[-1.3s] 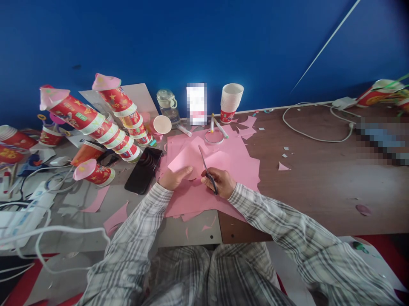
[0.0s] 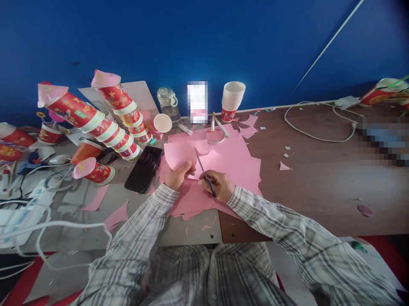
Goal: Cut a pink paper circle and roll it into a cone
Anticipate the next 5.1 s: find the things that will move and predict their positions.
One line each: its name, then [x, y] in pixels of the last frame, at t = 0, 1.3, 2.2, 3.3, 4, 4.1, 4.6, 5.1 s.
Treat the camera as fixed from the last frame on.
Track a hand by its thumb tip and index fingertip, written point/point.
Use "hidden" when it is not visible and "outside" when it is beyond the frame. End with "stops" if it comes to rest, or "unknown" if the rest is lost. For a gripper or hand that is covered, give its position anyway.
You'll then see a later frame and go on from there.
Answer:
pink paper circle: [182, 156] [185, 157] [186, 158] [199, 164] [195, 164] [194, 162] [184, 159] [186, 161]
black-handled scissors: [204, 173] [206, 171] [207, 170] hidden [217, 163] [217, 162] [209, 166] [213, 164]
left hand: [191, 162]/[192, 164] [190, 163]/[189, 172] [188, 166]/[187, 172] [202, 175]/[204, 174] [192, 165]/[192, 160] [191, 165]/[191, 159] [182, 157]/[181, 156] [185, 158]/[184, 162]

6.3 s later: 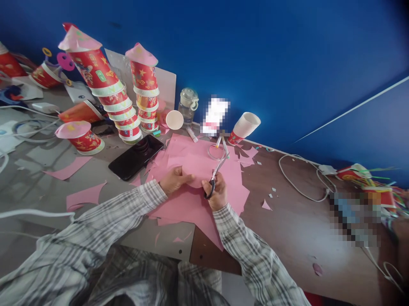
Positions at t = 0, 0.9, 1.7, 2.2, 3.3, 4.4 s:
pink paper circle: [196, 173] [187, 164] [188, 164] [189, 164] [189, 165] hidden
black-handled scissors: [213, 177] [208, 181] [203, 179] stops
left hand: [196, 177]/[195, 176] [188, 165]/[189, 166] unknown
right hand: [195, 179]/[206, 173] [196, 183]/[198, 181] [187, 183]/[195, 183] [190, 181]/[196, 182] [187, 182]/[197, 181] [184, 184]/[195, 183]

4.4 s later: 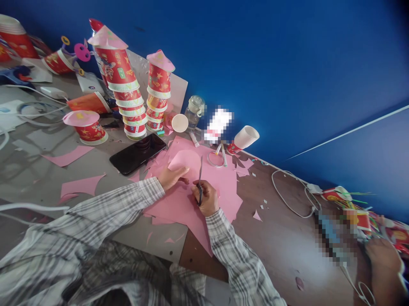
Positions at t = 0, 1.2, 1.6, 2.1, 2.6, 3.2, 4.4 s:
pink paper circle: hidden [187, 166] [186, 165] [186, 165] [184, 163] [184, 162] [181, 160]

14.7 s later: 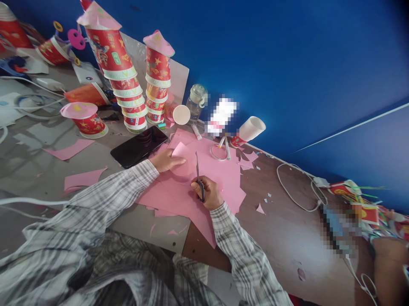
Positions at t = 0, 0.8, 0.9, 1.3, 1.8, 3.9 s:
pink paper circle: [183, 159] [182, 159] [181, 159] [180, 159] [178, 158] [190, 176]
black-handled scissors: [199, 178] [198, 179] [198, 179] [197, 179] [197, 179] [211, 174]
left hand: [186, 161]/[184, 161] [184, 160]/[182, 161] [183, 160]/[181, 161] [181, 159]/[175, 162] [180, 160]/[179, 159] [192, 181]/[194, 177]
right hand: [184, 181]/[193, 185] [183, 182]/[192, 186] [182, 183]/[192, 186] [180, 184]/[192, 187] [180, 185]/[192, 186] [192, 179]/[200, 176]

